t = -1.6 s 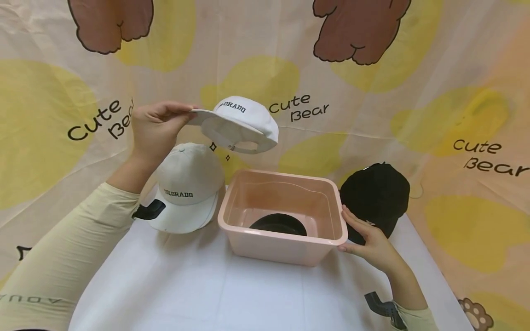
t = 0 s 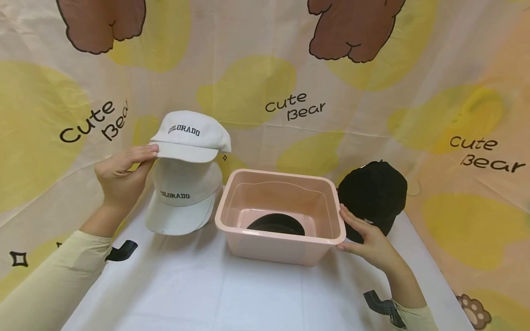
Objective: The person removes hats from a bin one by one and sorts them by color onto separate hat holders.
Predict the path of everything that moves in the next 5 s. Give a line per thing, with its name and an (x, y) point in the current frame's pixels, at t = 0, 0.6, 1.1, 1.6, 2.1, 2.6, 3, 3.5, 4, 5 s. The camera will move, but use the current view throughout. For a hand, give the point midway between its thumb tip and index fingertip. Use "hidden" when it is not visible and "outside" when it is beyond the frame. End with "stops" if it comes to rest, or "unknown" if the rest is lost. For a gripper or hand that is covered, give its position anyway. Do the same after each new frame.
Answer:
white COLORADO cap: (190, 136) (185, 155) (180, 170) (181, 182) stops
left hand: (151, 153) (143, 182) (139, 208) (148, 223) (155, 229) (152, 225) (154, 211) (178, 208) (204, 215) (219, 218)

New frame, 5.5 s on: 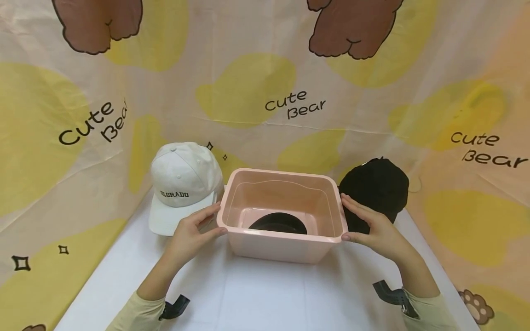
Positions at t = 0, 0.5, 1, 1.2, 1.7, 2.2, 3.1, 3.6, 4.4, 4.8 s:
black COLORADO cap: (278, 223) (278, 223) (278, 223) (278, 223) (278, 223) (277, 224) (276, 204) (280, 189) (309, 156) (339, 143)
right hand: (340, 220) (322, 199) (292, 196) (284, 202) (275, 214) (274, 216) (286, 180) (299, 164) (350, 132) (381, 119)

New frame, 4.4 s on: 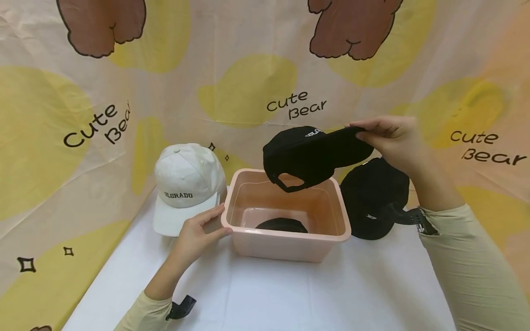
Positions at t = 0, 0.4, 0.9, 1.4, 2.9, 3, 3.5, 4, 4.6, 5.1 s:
black COLORADO cap: (311, 156) (341, 143) (370, 132) (388, 126) (380, 174) (380, 175) (379, 182) (377, 190) (378, 180) (378, 180)
right hand: (352, 131) (382, 119) (409, 114) (430, 117) (414, 192) (415, 194) (410, 210) (404, 226) (404, 225) (397, 210)

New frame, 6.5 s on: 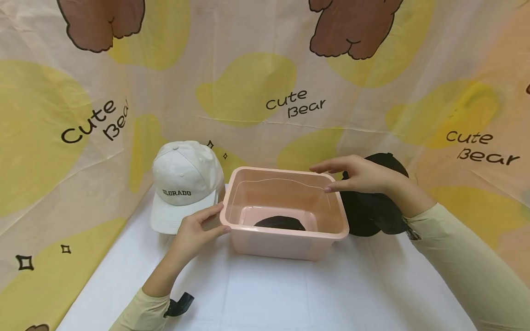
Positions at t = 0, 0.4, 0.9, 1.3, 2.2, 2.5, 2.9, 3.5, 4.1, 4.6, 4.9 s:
plain black cap: (280, 223) (280, 223) (280, 223) (280, 223) (279, 226) (279, 226) (286, 223) (293, 213) (298, 192) (308, 170) (321, 151)
right hand: (316, 181) (299, 188) (282, 205) (275, 217) (277, 228) (278, 227) (281, 214) (298, 190) (317, 170) (339, 149) (355, 135)

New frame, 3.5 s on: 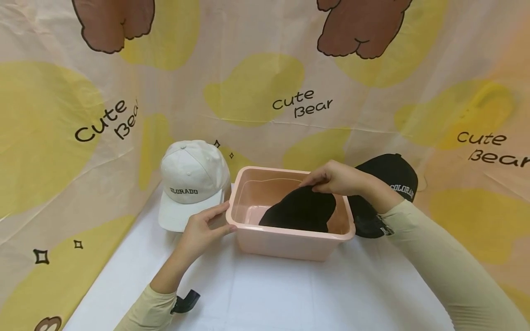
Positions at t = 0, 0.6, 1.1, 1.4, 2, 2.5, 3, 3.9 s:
plain black cap: (299, 212) (304, 192) (315, 170) (327, 151) (362, 132) (386, 123) (391, 144) (390, 163)
right hand: (304, 190) (323, 170) (346, 149) (362, 135) (404, 120) (430, 115) (427, 137) (432, 178)

